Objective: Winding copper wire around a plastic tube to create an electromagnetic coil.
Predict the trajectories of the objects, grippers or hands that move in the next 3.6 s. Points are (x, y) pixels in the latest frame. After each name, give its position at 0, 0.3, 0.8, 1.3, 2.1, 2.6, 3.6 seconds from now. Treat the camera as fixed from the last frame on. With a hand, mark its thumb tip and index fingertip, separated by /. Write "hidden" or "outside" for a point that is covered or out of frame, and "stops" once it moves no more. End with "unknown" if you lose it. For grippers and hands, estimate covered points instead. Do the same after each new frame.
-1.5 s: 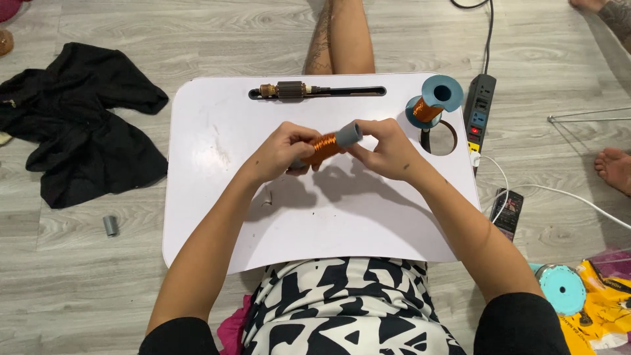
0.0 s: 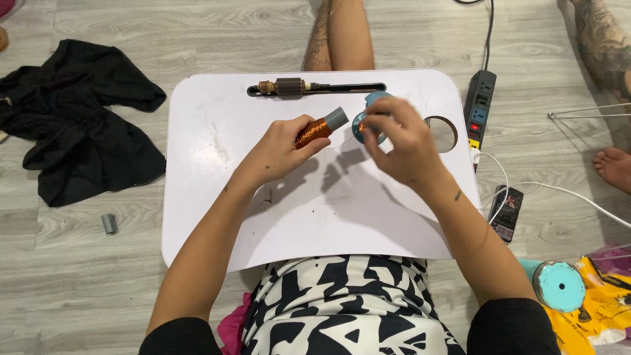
gray plastic tube wound with copper wire: (312, 132) (305, 126) (158, 77) (151, 88) (324, 178) (303, 143) (317, 147)
blue spool of copper wire: (375, 118) (373, 120) (401, 113) (421, 99) stops
left hand: (325, 139)/(317, 136) (315, 134)/(308, 128) (177, 70)/(176, 78) (169, 85)/(171, 83) (319, 181)/(315, 199) (294, 134)/(304, 156) (320, 145)/(312, 164)
right hand: (365, 127)/(364, 121) (360, 128)/(363, 84) (389, 102)/(398, 60) (418, 79)/(427, 43) (337, 149)/(336, 150) (335, 164)/(332, 163) (330, 158)/(328, 156)

